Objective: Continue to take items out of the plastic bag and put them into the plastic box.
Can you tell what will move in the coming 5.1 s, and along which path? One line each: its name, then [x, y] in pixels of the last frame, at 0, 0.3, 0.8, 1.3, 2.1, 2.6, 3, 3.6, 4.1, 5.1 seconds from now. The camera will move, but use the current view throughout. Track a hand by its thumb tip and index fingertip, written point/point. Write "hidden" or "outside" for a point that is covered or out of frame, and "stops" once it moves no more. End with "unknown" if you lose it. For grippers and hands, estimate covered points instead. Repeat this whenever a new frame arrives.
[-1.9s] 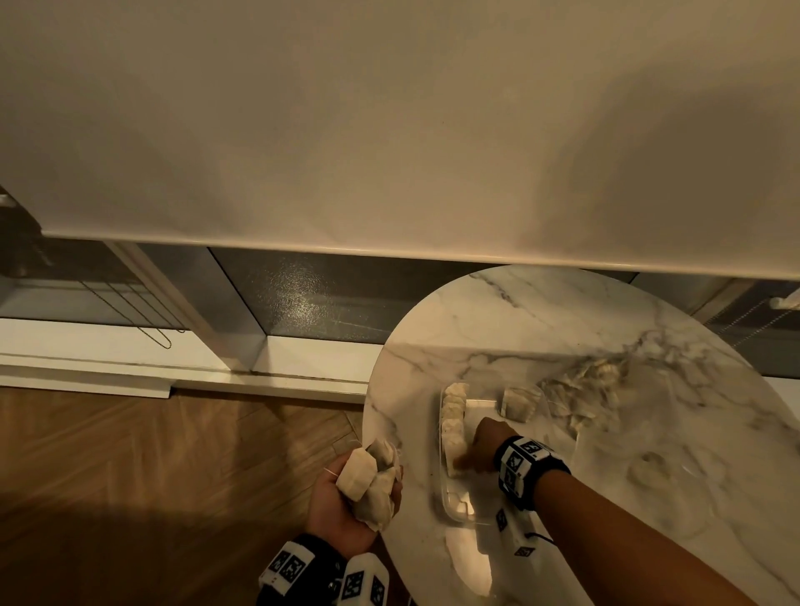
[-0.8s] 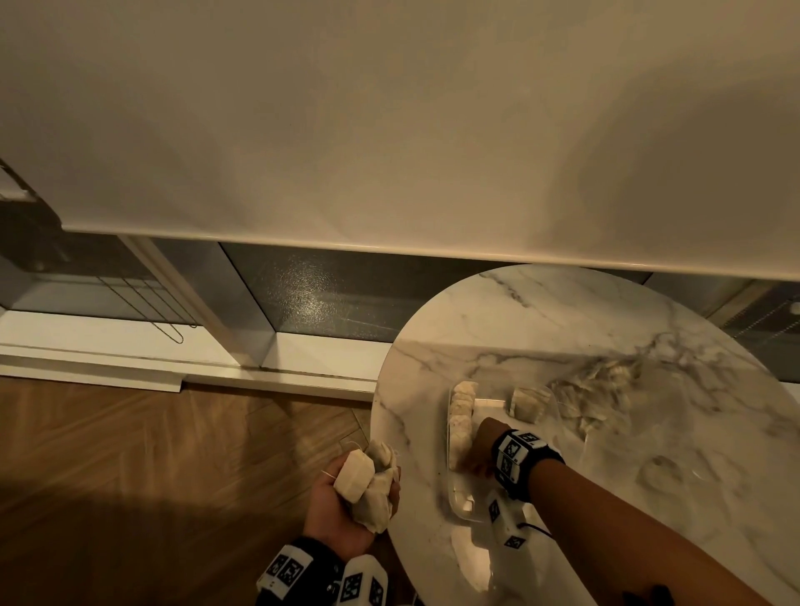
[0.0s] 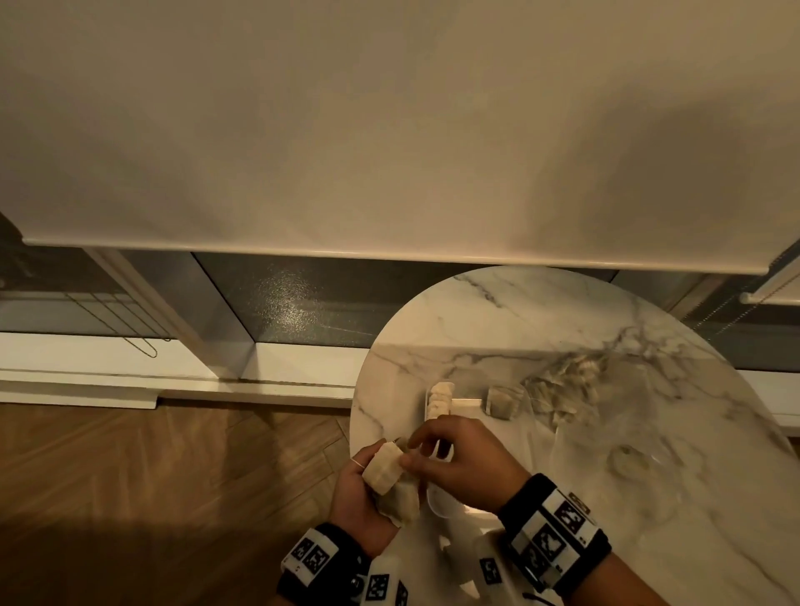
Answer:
bunch of tea bags: [399, 497] [404, 494] [384, 482] [370, 486] [368, 488] [364, 486] [365, 483] [370, 486] stops
pale tea bag: [384, 467] [395, 458] [443, 408] [439, 457] stops
left hand: [392, 443]/[418, 440] [395, 439]/[426, 437] [368, 450]/[395, 448] [358, 454]/[384, 454] [357, 455]/[375, 456] [361, 456]/[370, 452] [365, 465]/[378, 453] [368, 456]/[384, 456] [380, 458]/[391, 456] [370, 454]/[382, 458]
right hand: [400, 459]/[405, 450] [405, 454]/[409, 455] [461, 401]/[461, 405] [442, 455]/[441, 450] [442, 469]/[457, 454] [431, 486]/[449, 467] [429, 478]/[445, 466] [430, 460]/[449, 454] [426, 467]/[445, 456] [446, 417]/[454, 397]

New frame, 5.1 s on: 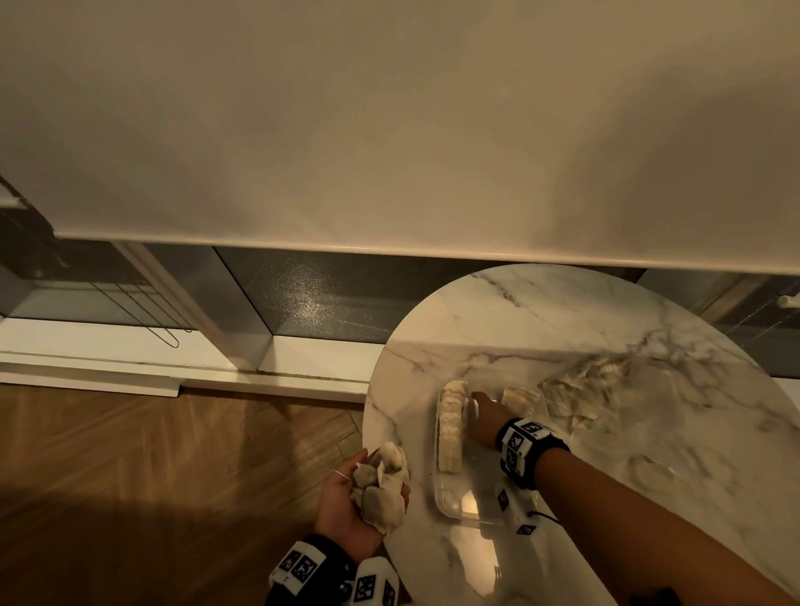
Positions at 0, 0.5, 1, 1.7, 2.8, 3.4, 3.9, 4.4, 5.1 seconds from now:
bunch of tea bags: [382, 486] [399, 474] [397, 465] [378, 473] [372, 472] [374, 472] [400, 457] [439, 460] [390, 472]
pale tea bag: [384, 507] [404, 485] [423, 463] [447, 472] [448, 474] [449, 471] hidden hidden hidden
pale tea bag: hidden hidden hidden hidden hidden hidden [414, 428] [462, 422] [480, 461]
left hand: [381, 453]/[393, 457] [386, 435]/[406, 433] [387, 432]/[409, 430] [366, 446]/[388, 438] [360, 446]/[384, 437] [363, 447]/[387, 439] [388, 425]/[418, 418] [428, 414]/[458, 409] [371, 441]/[397, 432]
right hand: [459, 417]/[468, 397] [411, 447]/[429, 461] [429, 460]/[435, 462] [450, 469]/[451, 465] [446, 484]/[460, 457] [443, 482]/[457, 458] [424, 436]/[435, 432] [471, 414]/[471, 422] [480, 446]/[483, 444]

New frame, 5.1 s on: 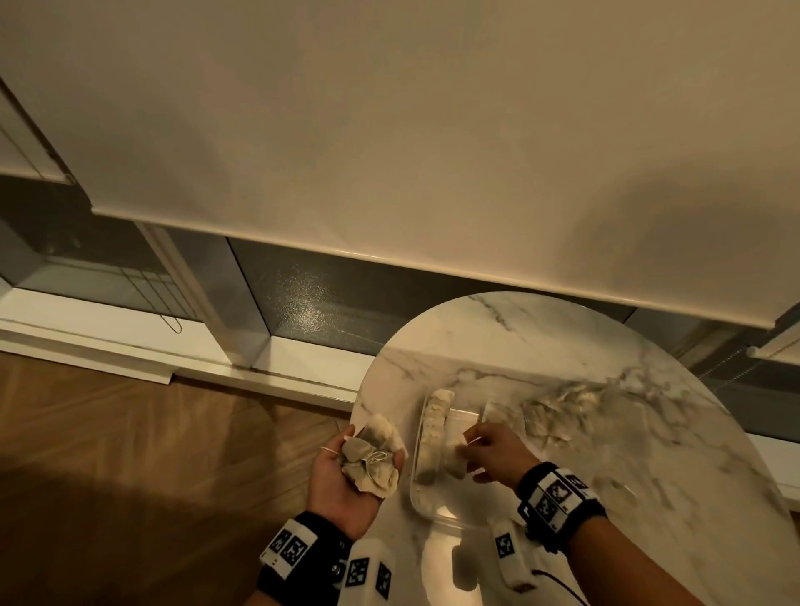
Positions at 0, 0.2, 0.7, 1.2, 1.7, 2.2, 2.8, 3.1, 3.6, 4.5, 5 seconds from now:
bunch of tea bags: [372, 459] [363, 457] [342, 457] [337, 442] [339, 434] [356, 433] [403, 456] [407, 461] [383, 455] [352, 461] [360, 458]
pale tea bag: [456, 460] [434, 467] [424, 476] [425, 476] [426, 475] [424, 474] hidden hidden hidden hidden hidden
pale tea bag: hidden hidden hidden hidden hidden [363, 403] [417, 418] [437, 403] [448, 420] [422, 478] [424, 480]
left hand: [359, 428]/[383, 423] [350, 427]/[371, 421] [333, 428]/[358, 425] [328, 414]/[354, 412] [332, 411]/[359, 408] [349, 408]/[376, 406] [402, 413]/[434, 417] [407, 415]/[434, 418] [379, 420]/[400, 423] [343, 425]/[363, 428] [353, 423]/[372, 426]
right hand: [458, 448]/[461, 447] [437, 468]/[439, 464] [431, 473]/[432, 464] [430, 486]/[437, 473] [414, 488]/[435, 461] [440, 444]/[451, 447] [427, 417]/[433, 419] [447, 404]/[450, 408] [465, 416]/[462, 411] [422, 470]/[430, 463] [413, 504]/[435, 482]

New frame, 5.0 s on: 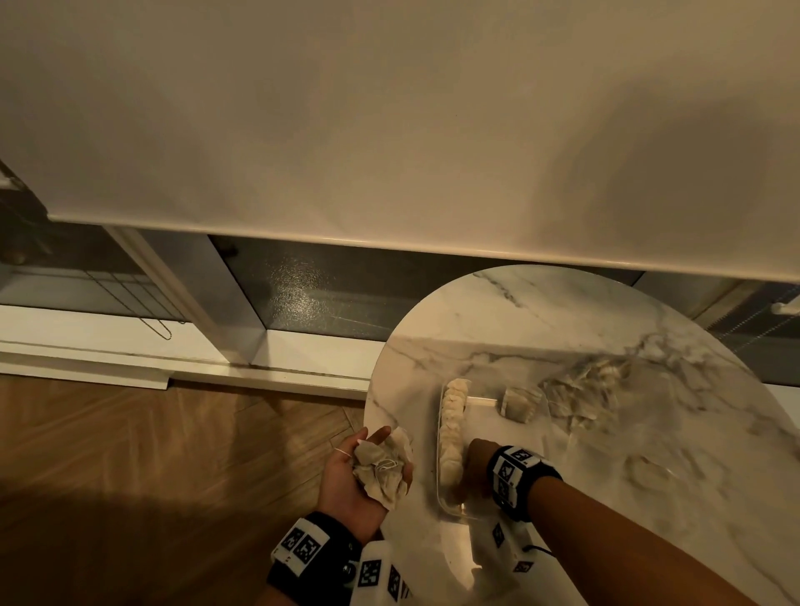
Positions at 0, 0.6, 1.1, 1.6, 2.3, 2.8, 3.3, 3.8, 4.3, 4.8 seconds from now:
bunch of tea bags: [382, 467] [385, 464] [387, 466] [386, 467] [389, 463] [410, 462] [413, 472] [410, 473] [413, 461] [410, 459]
greyish tea bag: hidden hidden hidden hidden hidden [415, 435] [414, 437] [418, 429] [463, 418] [517, 413]
left hand: [371, 430]/[391, 431] [373, 426]/[394, 428] [377, 428]/[397, 430] [376, 430]/[398, 431] [378, 426]/[399, 427] [403, 419]/[431, 414] [408, 419]/[435, 418] [399, 411]/[434, 414] [402, 418]/[425, 423] [400, 418]/[421, 423]
right hand: [442, 504]/[460, 476] [442, 496]/[458, 472] [452, 487]/[465, 466] [458, 449]/[468, 439] [460, 415]/[471, 392] [396, 441]/[397, 422] [396, 440]/[395, 414] [430, 413]/[427, 410] [464, 413]/[461, 406] [529, 413]/[518, 397]

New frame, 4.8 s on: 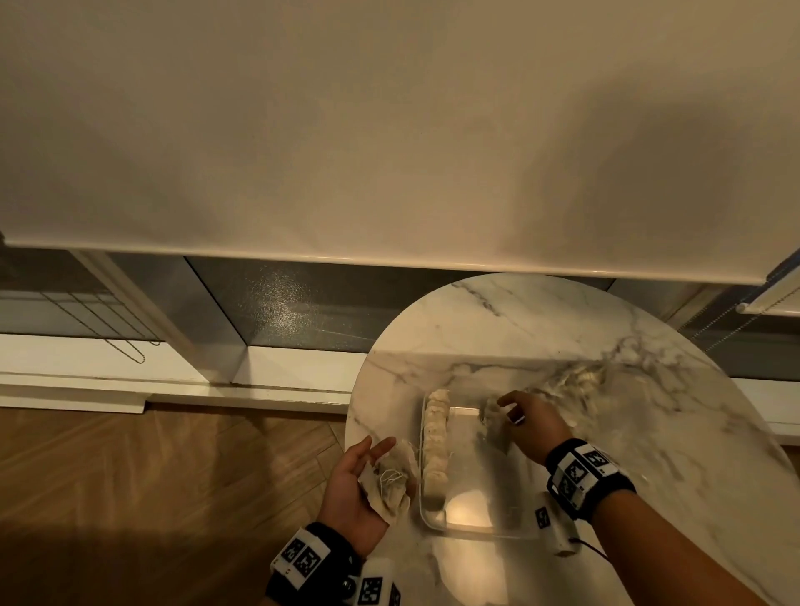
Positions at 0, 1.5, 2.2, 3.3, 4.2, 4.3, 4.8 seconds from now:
bunch of tea bags: [390, 480] [389, 473] [406, 467] [406, 467] [385, 464] stops
greyish tea bag: hidden hidden [423, 440] [464, 414] [503, 434] [500, 431] [496, 423]
left hand: [378, 438]/[400, 442] [377, 432]/[398, 435] [395, 422]/[420, 421] [414, 443]/[421, 431] [396, 441]/[400, 428] stops
right hand: [510, 425]/[498, 409] [515, 398]/[515, 396] [430, 417]/[437, 419] [471, 407]/[473, 406] [508, 433]/[502, 430] [505, 439]/[499, 435] [510, 412]/[507, 415]

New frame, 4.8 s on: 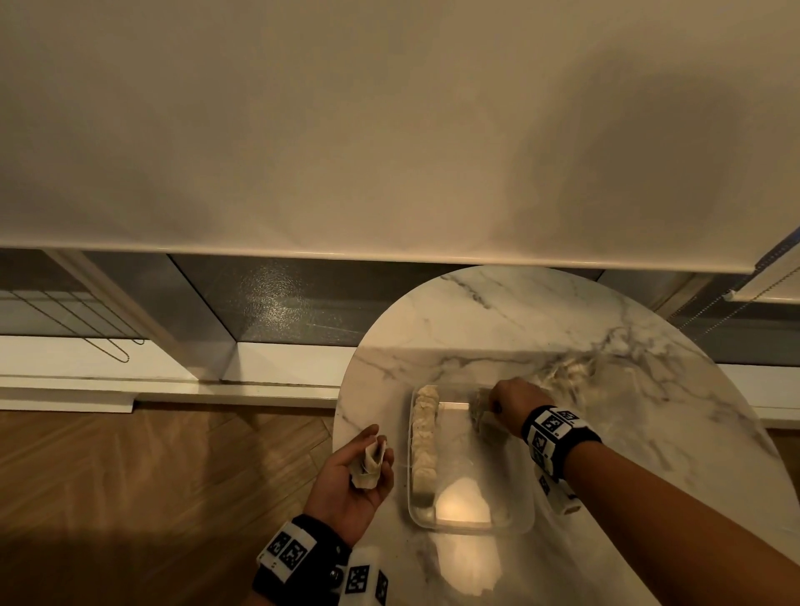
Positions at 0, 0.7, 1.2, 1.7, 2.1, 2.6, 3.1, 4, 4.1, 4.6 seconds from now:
bunch of tea bags: [368, 464] [368, 463] [376, 464] [373, 466] [375, 467] [403, 466] [395, 467] [375, 477] [373, 479] [378, 484]
pale tea bag: hidden hidden hidden hidden hidden [415, 460] [425, 459] [425, 502] stops
left hand: [378, 441]/[384, 428] [377, 439]/[383, 428] [388, 439]/[392, 427] [385, 441]/[389, 429] [386, 444]/[390, 430] [402, 440]/[415, 429] [393, 445]/[395, 429] [375, 460]/[378, 448] [372, 460]/[377, 449] [376, 469]/[380, 456]
right hand: [499, 407]/[496, 410] [496, 400]/[490, 389] [468, 450]/[472, 445] [473, 448]/[478, 433] [471, 447]/[474, 429] [422, 454]/[429, 470] [436, 451]/[437, 457] [433, 496]/[426, 486] [432, 491]/[424, 483] [424, 506]/[439, 484]

